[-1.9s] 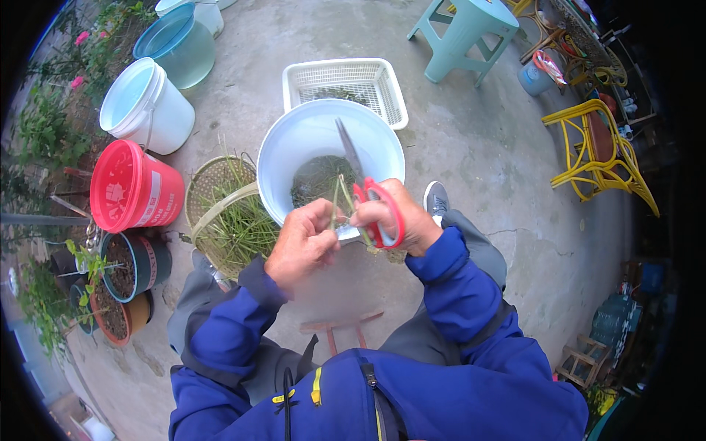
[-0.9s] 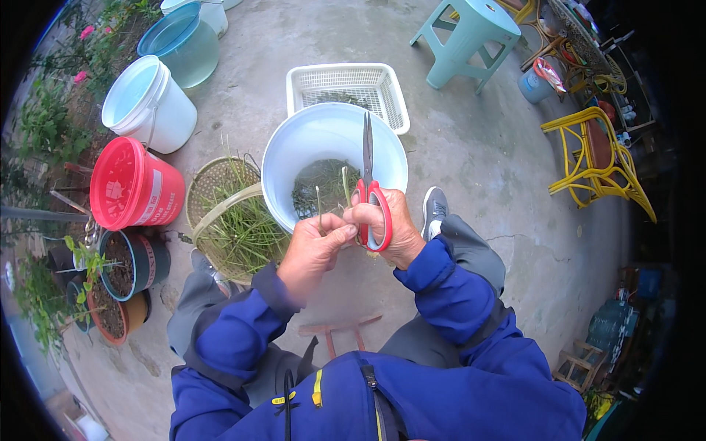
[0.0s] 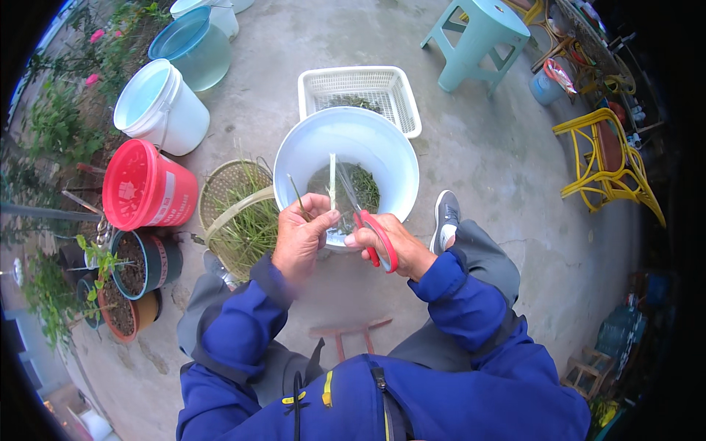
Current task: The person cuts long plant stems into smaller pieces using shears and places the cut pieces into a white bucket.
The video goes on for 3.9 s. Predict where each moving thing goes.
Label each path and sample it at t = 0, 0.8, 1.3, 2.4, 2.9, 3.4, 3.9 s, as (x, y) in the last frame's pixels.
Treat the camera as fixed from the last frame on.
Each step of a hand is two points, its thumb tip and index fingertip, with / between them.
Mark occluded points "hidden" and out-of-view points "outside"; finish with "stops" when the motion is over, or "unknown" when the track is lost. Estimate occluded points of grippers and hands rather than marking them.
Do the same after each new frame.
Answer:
short green plant stems: (332, 190) (345, 201) (347, 204) (353, 210) (347, 213) (338, 201) (347, 204)
left hand: (336, 211)/(333, 208) (346, 223)/(348, 220) (347, 225)/(350, 223) (350, 231)/(355, 231) (346, 228)/(350, 230) (341, 214)/(340, 216) (351, 219)/(355, 220)
right hand: (351, 236)/(359, 243) (354, 238)/(366, 251) (354, 241)/(363, 249) (358, 236)/(367, 246) (355, 243)/(369, 253) (350, 242)/(366, 254) (352, 249)/(370, 260)

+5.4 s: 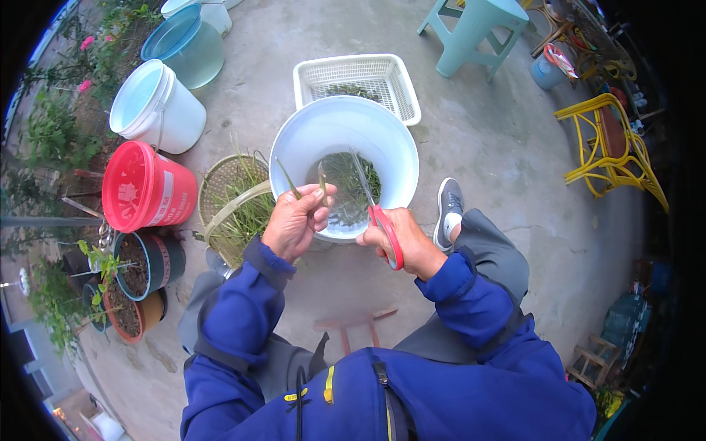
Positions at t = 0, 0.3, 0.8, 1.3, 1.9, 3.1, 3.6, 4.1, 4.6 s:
red-handled shears: (373, 208) (367, 219) (358, 224) (359, 220) (359, 222) (359, 219) (377, 197) (363, 208) (363, 209)
short green plant stems: (322, 187) (318, 179) (332, 184) (334, 191) (332, 193) (323, 187) (321, 175) (329, 178) (336, 181)
left hand: (322, 190)/(332, 190) (322, 187)/(324, 190) (336, 194)/(332, 204) (342, 201)/(344, 206) (341, 201)/(344, 206) (342, 200)/(343, 207) (334, 192)/(336, 183) (338, 190)/(345, 194) (347, 195)/(353, 209)
right hand: (361, 237)/(375, 244) (360, 250)/(378, 252) (348, 251)/(371, 257) (350, 247)/(377, 256) (353, 251)/(372, 258) (350, 245)/(362, 253) (364, 225)/(375, 233) (348, 238)/(373, 240) (350, 237)/(368, 237)

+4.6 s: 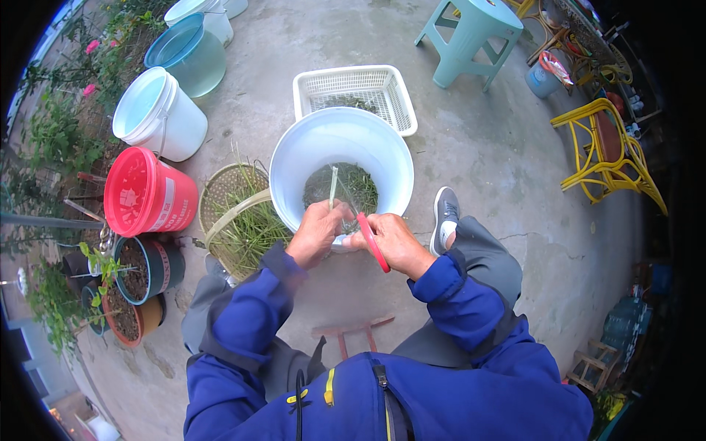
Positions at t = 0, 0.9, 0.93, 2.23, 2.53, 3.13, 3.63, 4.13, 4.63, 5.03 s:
short green plant stems: (333, 189) (343, 185) (343, 185) (345, 193) (341, 198) (345, 208) (332, 203) (340, 198) stops
left hand: (344, 203)/(350, 216) (342, 199)/(349, 197) (342, 201)/(348, 199) (343, 205)/(350, 209) (340, 207)/(346, 212) (341, 215)/(348, 221) (333, 207)/(342, 204) (336, 206)/(340, 204) (342, 211)/(346, 208) (342, 211)/(346, 208)
right hand: (347, 242)/(365, 243) (353, 232)/(369, 245) (353, 233)/(369, 245) (353, 241)/(363, 251) (355, 245)/(368, 254) (351, 244)/(366, 253) (356, 239)/(370, 251) (347, 244)/(372, 254) (355, 251)/(369, 260) (355, 251)/(368, 259)

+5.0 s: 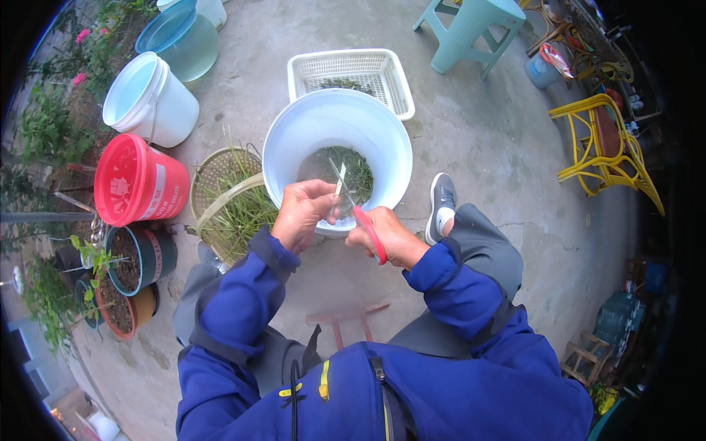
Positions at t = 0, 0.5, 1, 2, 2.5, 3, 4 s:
red-handled shears: (356, 209) (357, 209) (361, 213) (356, 213) (353, 209) (363, 195) (409, 274)
short green plant stems: (340, 184) (337, 191) (314, 166) (341, 181) (340, 183) (324, 175) hidden
left hand: (338, 195)/(341, 192) (336, 195)/(335, 187) (311, 175)/(314, 173) (340, 194)/(339, 192) (337, 193)/(337, 193) (321, 182)/(319, 177) (182, 277)/(185, 266)
right hand: (350, 238)/(364, 245) (351, 235)/(364, 243) (356, 243)/(368, 251) (348, 233)/(368, 248) (345, 234)/(360, 247) (352, 217)/(363, 225) (399, 289)/(396, 284)

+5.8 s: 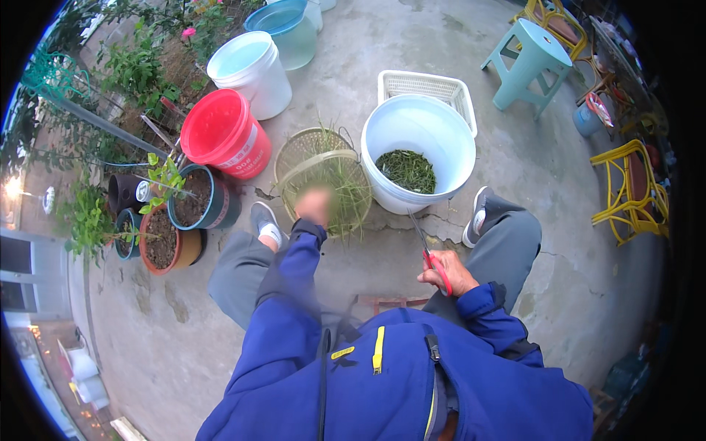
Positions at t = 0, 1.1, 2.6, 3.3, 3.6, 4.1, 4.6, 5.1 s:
red-handled shears: (428, 255) (419, 266) (423, 263) (417, 264) (420, 263) (429, 245) (468, 208) (461, 190)
long branched plant stem: hidden hidden (306, 166) (297, 155) (288, 132) (346, 107) (408, 157) (416, 166)
left hand: (325, 200)/(326, 193) (307, 197)/(299, 190) (309, 173)/(304, 177) (287, 134)/(281, 138) (265, 101)/(261, 110) (263, 131)/(268, 132) (341, 208)/(342, 207) (404, 247)/(417, 214)
right hand: (420, 278)/(432, 274) (415, 284)/(425, 277) (412, 277)/(426, 270) (413, 279)/(419, 271) (414, 278)/(422, 269) (417, 265)/(429, 258) (447, 222)/(456, 226) (441, 214)/(457, 212)

